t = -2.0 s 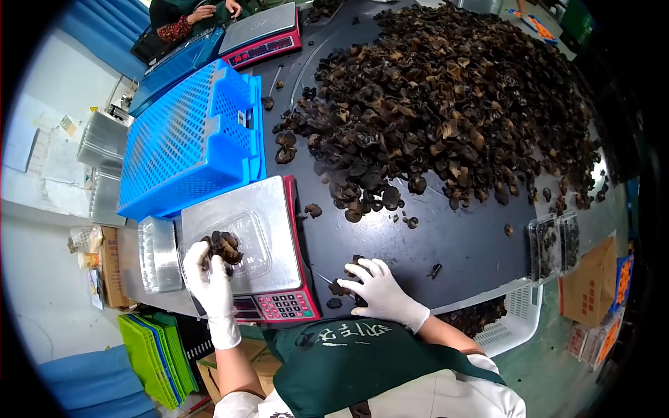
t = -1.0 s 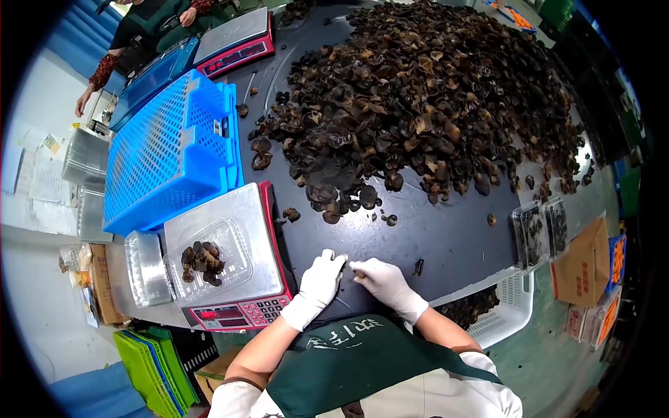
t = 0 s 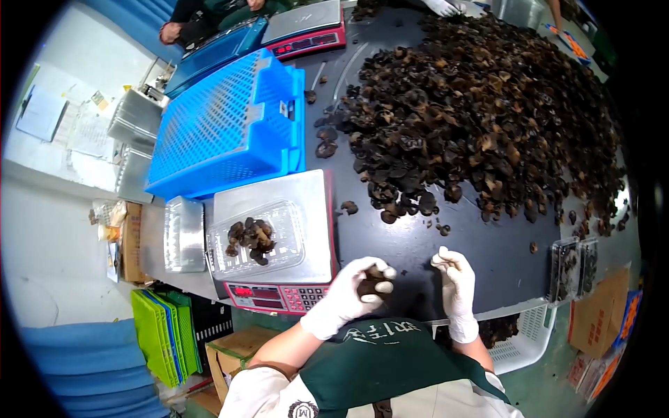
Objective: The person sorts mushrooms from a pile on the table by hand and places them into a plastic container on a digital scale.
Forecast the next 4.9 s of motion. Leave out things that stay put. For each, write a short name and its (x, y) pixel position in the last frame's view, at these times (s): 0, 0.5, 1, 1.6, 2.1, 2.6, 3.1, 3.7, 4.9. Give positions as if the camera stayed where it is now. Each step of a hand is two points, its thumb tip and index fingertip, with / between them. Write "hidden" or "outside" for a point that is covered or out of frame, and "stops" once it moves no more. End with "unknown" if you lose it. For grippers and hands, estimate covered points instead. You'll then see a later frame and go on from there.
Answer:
handful of dark mushrooms: (371, 282) (241, 245) (238, 254) hidden hidden hidden hidden hidden hidden
left hand: (372, 263)/(378, 268) (242, 244)/(233, 230) (400, 287)/(399, 251) (447, 270)/(452, 242) (450, 300)/(456, 268) (436, 356)/(450, 347) (293, 312)/(306, 306) (294, 311)/(305, 311) (408, 330)/(426, 310)
right hand: (443, 270)/(438, 253) (364, 304)/(361, 294) (466, 294)/(466, 287) (503, 316)/(515, 301) (507, 339)/(516, 329) (487, 326)/(490, 317) (365, 282)/(369, 251) (367, 306)/(363, 286) (507, 334)/(527, 334)

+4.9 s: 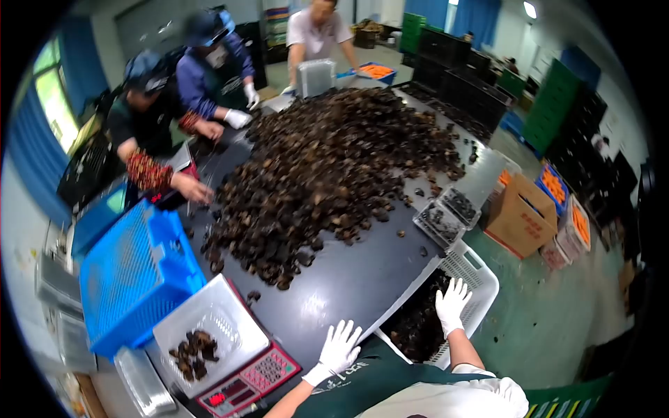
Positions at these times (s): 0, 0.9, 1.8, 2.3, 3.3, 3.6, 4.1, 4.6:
large pile of dark mushrooms: (329, 167) (329, 167) (329, 167) (331, 161) (360, 152) (344, 156) (335, 156) (344, 144)
left hand: (358, 347)/(356, 325) (429, 292)/(436, 279) (357, 307)/(347, 285) (353, 323)/(346, 304) (347, 319)/(344, 303) (335, 312)/(327, 296) (315, 293)/(299, 279) (315, 297)/(300, 279)
right hand: (436, 292)/(451, 278) (456, 276)/(455, 277) (402, 253)/(399, 251) (345, 192)/(341, 184) (389, 214)/(387, 213) (381, 206)/(386, 196) (350, 183)/(353, 171) (302, 199)/(301, 180)

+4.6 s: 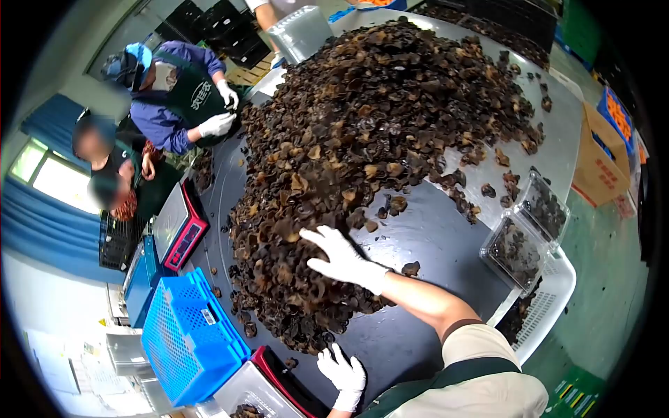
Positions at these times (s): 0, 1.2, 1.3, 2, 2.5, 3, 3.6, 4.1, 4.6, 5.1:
large pile of dark mushrooms: (355, 146) (367, 142) (365, 135) (376, 116) (406, 102) (380, 118) (370, 123) (391, 102) (367, 129) (381, 108)
left hand: (354, 359)/(334, 345) (440, 255)/(422, 225) (436, 242)/(413, 206) (426, 245)/(412, 214) (432, 244)/(413, 202) (433, 246)/(413, 204) (433, 244)/(416, 211) (426, 252)/(413, 220) (435, 246)/(414, 205) (417, 255)/(414, 227)
right hand: (312, 262)/(304, 231) (495, 134)/(498, 129) (487, 129)/(493, 125) (306, 173)/(298, 153) (485, 88)/(475, 81) (484, 90)/(485, 88) (348, 116)/(339, 117) (283, 186)/(266, 176) (455, 110)/(460, 99) (304, 153)/(298, 131)

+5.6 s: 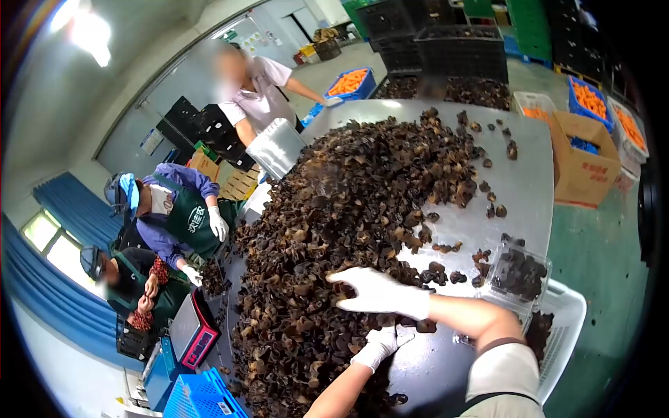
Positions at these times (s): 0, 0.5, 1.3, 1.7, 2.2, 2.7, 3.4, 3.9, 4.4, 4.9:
large pile of dark mushrooms: (334, 235) (333, 250) (311, 282) (313, 286) (320, 314) stops
left hand: (413, 340)/(398, 312) (379, 336)/(364, 310) (243, 389)/(240, 375) outside/(292, 404) outside outside outside outside outside outside
right hand: (343, 307)/(333, 279) (377, 305)/(367, 266) (236, 368)/(209, 338) (320, 398)/(303, 382) outside outside outside outside outside outside

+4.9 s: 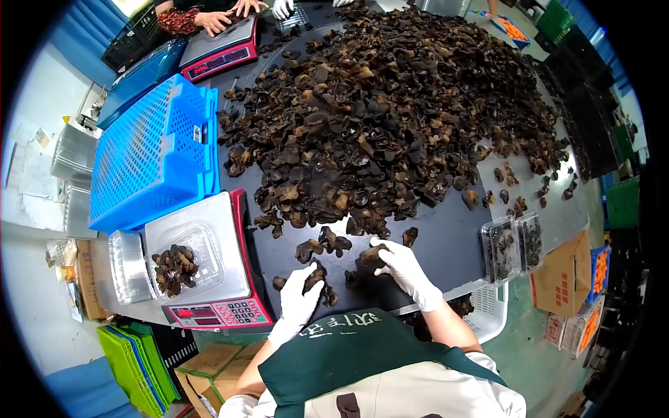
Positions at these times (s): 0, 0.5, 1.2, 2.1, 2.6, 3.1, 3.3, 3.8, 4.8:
handful of dark mushrooms: (315, 279) (324, 271) (291, 262) (314, 303) (290, 309) (169, 269) (166, 273) (163, 270) hidden
handful of dark mushrooms: (369, 262) (360, 271) (355, 286) (333, 289) (325, 277) (184, 266) (184, 267) (183, 261) hidden
left hand: (320, 283)/(314, 266) (318, 270)/(320, 255) (292, 269)/(284, 243) (316, 313)/(314, 290) (300, 311)/(294, 297) (173, 281)/(163, 260) (174, 289)/(157, 260) (167, 279)/(154, 255) (321, 265)/(316, 234)
right hand: (380, 250)/(371, 242) (374, 258)/(362, 251) (357, 293)/(350, 270) (326, 288)/(320, 285) (328, 259)/(313, 258) (185, 282)/(175, 257) (188, 284)/(172, 257) (269, 296)/(264, 286) (348, 260)/(350, 244)

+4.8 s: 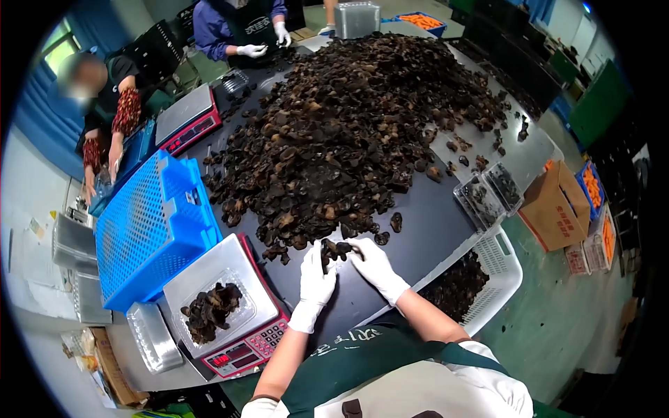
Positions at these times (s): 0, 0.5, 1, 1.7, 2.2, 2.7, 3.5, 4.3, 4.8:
few dark mushroom pieces: (340, 250) (395, 273) (402, 264) (316, 255) (200, 319) (196, 317) hidden hidden hidden
few dark mushroom pieces: hidden (346, 229) (348, 248) (231, 334) (187, 323) (185, 326) hidden hidden hidden
left hand: (331, 269)/(317, 243) (338, 242)/(337, 229) (345, 251)/(340, 236) (236, 332)/(233, 326) (200, 328)/(185, 315) (165, 334)/(157, 326) (230, 324)/(208, 296) (207, 329)/(182, 315) (162, 345)/(152, 336)
right hand: (352, 257)/(348, 243) (394, 265)/(378, 263) (397, 252)/(390, 253) (311, 256)/(308, 246) (214, 322)/(191, 314) (289, 248)/(287, 229) (284, 276)/(277, 261) (236, 318)/(221, 305) (282, 280)/(277, 273)

